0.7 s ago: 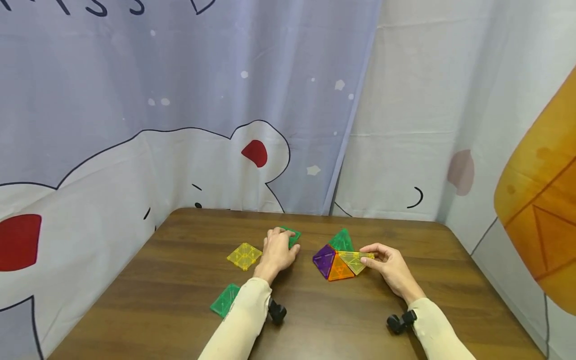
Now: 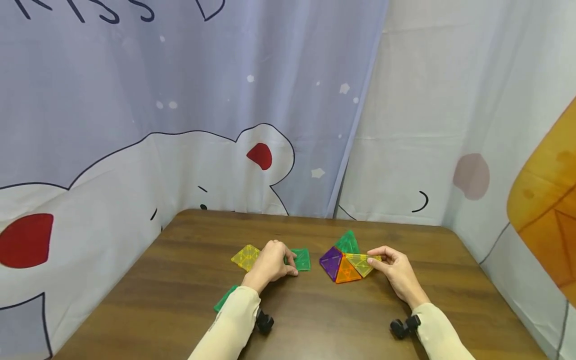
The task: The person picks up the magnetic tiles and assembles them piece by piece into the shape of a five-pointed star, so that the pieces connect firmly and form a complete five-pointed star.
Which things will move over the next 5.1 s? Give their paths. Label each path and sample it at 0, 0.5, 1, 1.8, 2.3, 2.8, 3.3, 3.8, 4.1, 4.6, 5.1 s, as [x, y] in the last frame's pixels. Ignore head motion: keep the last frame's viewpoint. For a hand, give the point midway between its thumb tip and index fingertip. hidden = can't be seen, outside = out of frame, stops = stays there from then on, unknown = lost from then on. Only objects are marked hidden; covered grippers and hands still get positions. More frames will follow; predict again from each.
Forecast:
green magnetic tile pair: [299, 260] [297, 272] [297, 272] [299, 276] [299, 274] [301, 273] [304, 269] [306, 267] stops
left hand: [294, 269] [286, 270] [289, 275] [285, 278] [286, 276] [288, 271] [291, 260] [292, 256] stops
right hand: [362, 255] [365, 244] [323, 253] [305, 276] [305, 274] [309, 267] [314, 262] [315, 261] [324, 251] [362, 244] [359, 256]

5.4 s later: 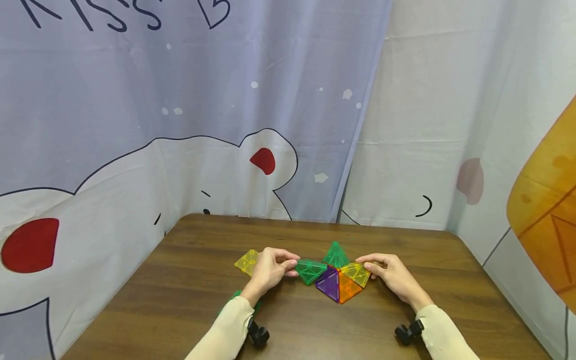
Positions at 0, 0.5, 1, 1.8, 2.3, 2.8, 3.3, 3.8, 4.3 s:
multicolored magnetic tile star assembly: [341, 277] [339, 280] [340, 280] [347, 266] [349, 260] stops
green magnetic tile pair: [311, 270] [313, 270] [314, 271] [323, 250] [331, 243] stops
yellow magnetic tile pair: [248, 262] [248, 262] [248, 262] [255, 263] [260, 263] [286, 273] [295, 274] [301, 280] [305, 286]
left hand: [296, 260] [297, 258] [296, 258] [254, 249] [257, 262] [279, 272] [286, 273] [290, 279] [294, 285]
right hand: [356, 261] [352, 263] [354, 263] [362, 258] [366, 257] [366, 261] [363, 244] [313, 265] [310, 280]

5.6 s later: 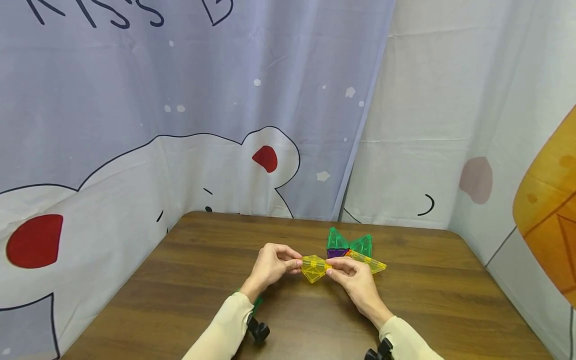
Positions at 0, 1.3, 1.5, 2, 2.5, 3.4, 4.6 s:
multicolored magnetic tile star assembly: [354, 255] [347, 261] [339, 265] stops
green magnetic tile pair: [337, 239] [334, 241] [329, 242] [322, 244] [322, 244] [323, 243] [330, 240]
yellow magnetic tile pair: [314, 268] [312, 260] [312, 260] [311, 262] [311, 262] [312, 261] [315, 254]
left hand: [299, 260] [297, 254] [297, 253] [295, 253] [295, 256] [295, 255] [254, 268]
right hand: [323, 265] [356, 264] [350, 267] stops

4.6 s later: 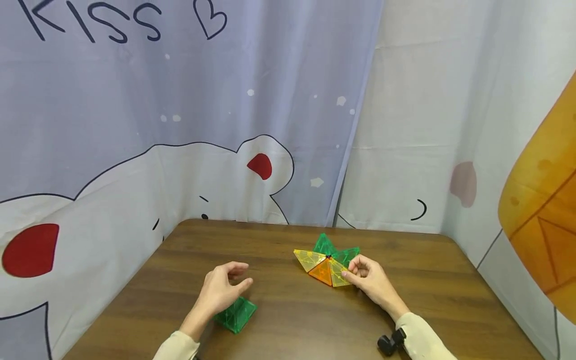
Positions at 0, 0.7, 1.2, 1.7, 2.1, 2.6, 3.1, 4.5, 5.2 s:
green magnetic tile pair: [236, 314] [243, 306] [279, 294] [290, 293] [290, 294] [295, 294] [295, 287] [297, 272] [304, 275]
left hand: [248, 273] [245, 298] [279, 290] [284, 291] [281, 291] [283, 294] [283, 290] [284, 273] [289, 274]
right hand: [342, 272] [342, 271] [341, 270] [335, 260] [305, 287] [303, 295] [304, 284] [329, 250] [348, 252]

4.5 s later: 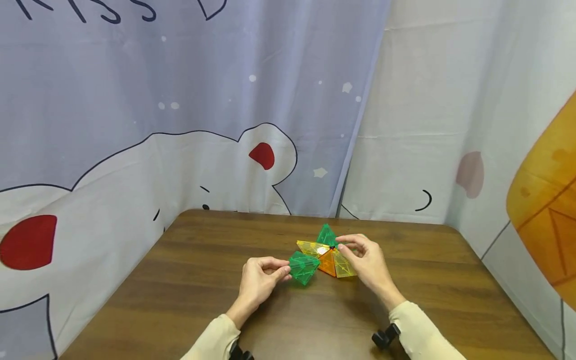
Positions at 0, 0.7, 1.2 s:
left hand: [288, 265] [294, 267] [299, 260]
right hand: [334, 243] [352, 244] [349, 253]

